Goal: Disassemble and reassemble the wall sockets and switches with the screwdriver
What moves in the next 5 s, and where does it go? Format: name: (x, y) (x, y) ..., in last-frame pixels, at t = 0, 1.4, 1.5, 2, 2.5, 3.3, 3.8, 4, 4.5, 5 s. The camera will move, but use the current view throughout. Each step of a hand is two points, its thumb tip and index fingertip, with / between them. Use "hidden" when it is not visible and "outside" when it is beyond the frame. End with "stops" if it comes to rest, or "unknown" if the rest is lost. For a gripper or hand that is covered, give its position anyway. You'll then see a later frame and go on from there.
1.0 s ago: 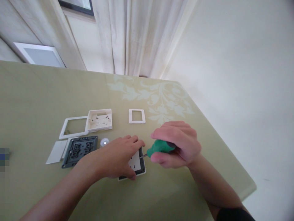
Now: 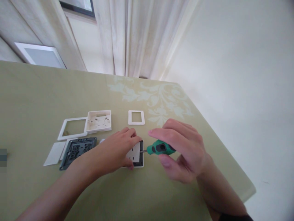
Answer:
green-handled screwdriver: (157, 148) (157, 142) (158, 144) (158, 141) (166, 138) (158, 136) (155, 136) stops
right hand: (159, 153)/(150, 141) (156, 143)/(151, 136) (162, 147)/(149, 133) (154, 141)/(152, 129) (176, 131)/(168, 122) (160, 131)/(158, 124) (157, 130)/(154, 124) (157, 129)/(155, 123) (156, 125)/(154, 119) (156, 128)/(153, 123)

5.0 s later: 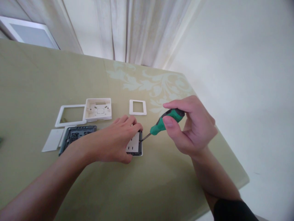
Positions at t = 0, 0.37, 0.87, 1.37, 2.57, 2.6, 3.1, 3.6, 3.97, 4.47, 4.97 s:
green-handled screwdriver: (161, 125) (160, 126) (160, 131) (162, 136) (163, 133) (164, 134) (167, 135) (165, 132) (163, 132) (162, 130) (186, 122)
right hand: (164, 117)/(162, 110) (165, 118)/(161, 110) (165, 131)/(156, 117) (161, 150)/(153, 112) (167, 131)/(156, 104) (170, 131)/(157, 104) (165, 131)/(164, 104) (166, 124)/(167, 98) (163, 133)/(162, 102) (167, 131)/(157, 106) (186, 116)/(186, 97)

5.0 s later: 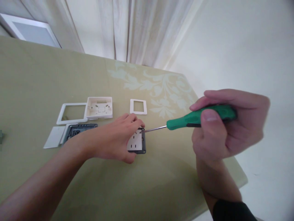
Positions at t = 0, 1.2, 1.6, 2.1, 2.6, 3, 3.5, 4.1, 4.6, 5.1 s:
green-handled screwdriver: (187, 121) (164, 94) (165, 102) (162, 105) (164, 103) (162, 105) (163, 119) (162, 106) (156, 107) (156, 107)
grey socket module with white face: (133, 141) (136, 112) (134, 110) (133, 109) (133, 110) stops
left hand: (131, 153)/(142, 134) (127, 104)/(140, 95) (122, 102)/(133, 90) (122, 102)/(133, 91) (122, 103)/(132, 91) (123, 102)/(133, 92) (122, 104)/(131, 92) (124, 104)/(135, 93) (122, 103)/(134, 91) (127, 104)/(136, 91)
right hand: (187, 114)/(188, 96) (178, 100)/(178, 93) (177, 105)/(172, 102) (174, 106)/(168, 104) (176, 105)/(171, 103) (175, 107)/(170, 104) (179, 118)/(170, 118) (163, 114)/(154, 100) (146, 113)/(148, 103) (148, 110)/(149, 103)

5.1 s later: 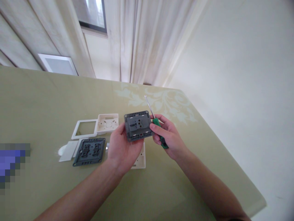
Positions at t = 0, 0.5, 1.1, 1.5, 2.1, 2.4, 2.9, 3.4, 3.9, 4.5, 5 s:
green-handled screwdriver: (156, 122) (154, 123) (162, 114) (164, 115) (165, 115) (162, 117) (149, 126) (143, 131) (144, 140) (152, 121) (149, 121)
grey socket module with white face: (138, 125) (137, 128) (150, 112) (154, 111) (154, 111) (150, 114) (138, 134) (128, 137) (126, 139) stops
white square back box: (135, 157) (135, 157) (135, 157) (135, 157) (135, 157) (135, 157) (135, 183) (131, 177) (141, 162) (148, 137) (143, 135)
left hand: (132, 120)/(139, 109) (135, 123)/(142, 112) (132, 119)/(136, 118) (139, 105)/(139, 108) (149, 104)/(147, 107) (146, 127)/(146, 125) (131, 191)/(142, 170) (121, 181)/(131, 162) (122, 178)/(127, 160) (128, 172)/(130, 152) (123, 174)/(128, 156)
right hand: (149, 125)/(150, 119) (147, 125)/(148, 120) (157, 114)/(158, 112) (161, 114)/(161, 112) (162, 113)/(161, 112) (157, 116)/(158, 114) (145, 132)/(145, 127) (139, 136)/(139, 133) (146, 151)/(143, 142) (150, 128)/(151, 124) (144, 126)/(146, 123)

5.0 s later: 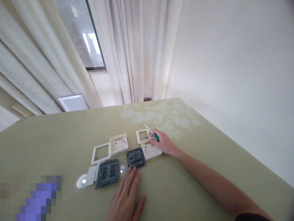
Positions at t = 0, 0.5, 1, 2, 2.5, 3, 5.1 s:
green-handled screwdriver: (153, 134) (150, 135) (143, 137) (151, 198) (143, 200) (159, 170) hidden
grey socket module with white face: (136, 158) (132, 159) (126, 164) (122, 163) stops
dark grey switch module: (108, 173) (108, 173) (108, 173) (108, 173) (108, 173) (108, 173) (102, 172)
white square back box: (151, 149) (149, 150) (143, 152) (139, 154) stops
left hand: (140, 192)/(140, 172) (144, 192)/(139, 173) (138, 192)/(133, 175) unknown
right hand: (150, 140)/(151, 137) (146, 144)/(145, 137) (141, 144)/(139, 140) (156, 210)/(143, 205) (154, 216)/(148, 195) (167, 160)/(164, 150) unknown

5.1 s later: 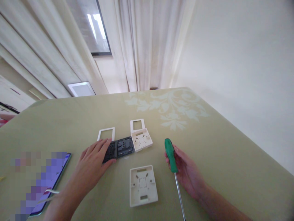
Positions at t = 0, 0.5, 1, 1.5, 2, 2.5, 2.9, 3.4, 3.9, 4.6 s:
green-handled screwdriver: hidden hidden (175, 171) (175, 185) (175, 182) (175, 181) (176, 181) (183, 176) (184, 176) (182, 179)
dark grey switch module: (107, 152) (116, 162) (142, 186) (137, 185) (143, 185) (145, 186) (145, 185) (145, 180) stops
left hand: (109, 155)/(111, 139) (118, 174)/(114, 146) (138, 213)/(131, 169) (135, 204)/(126, 162) (147, 195)/(151, 169) (151, 201)/(153, 170) (153, 195)/(153, 169) (102, 134)/(105, 136) (94, 141)/(101, 144) (102, 139)/(103, 142)

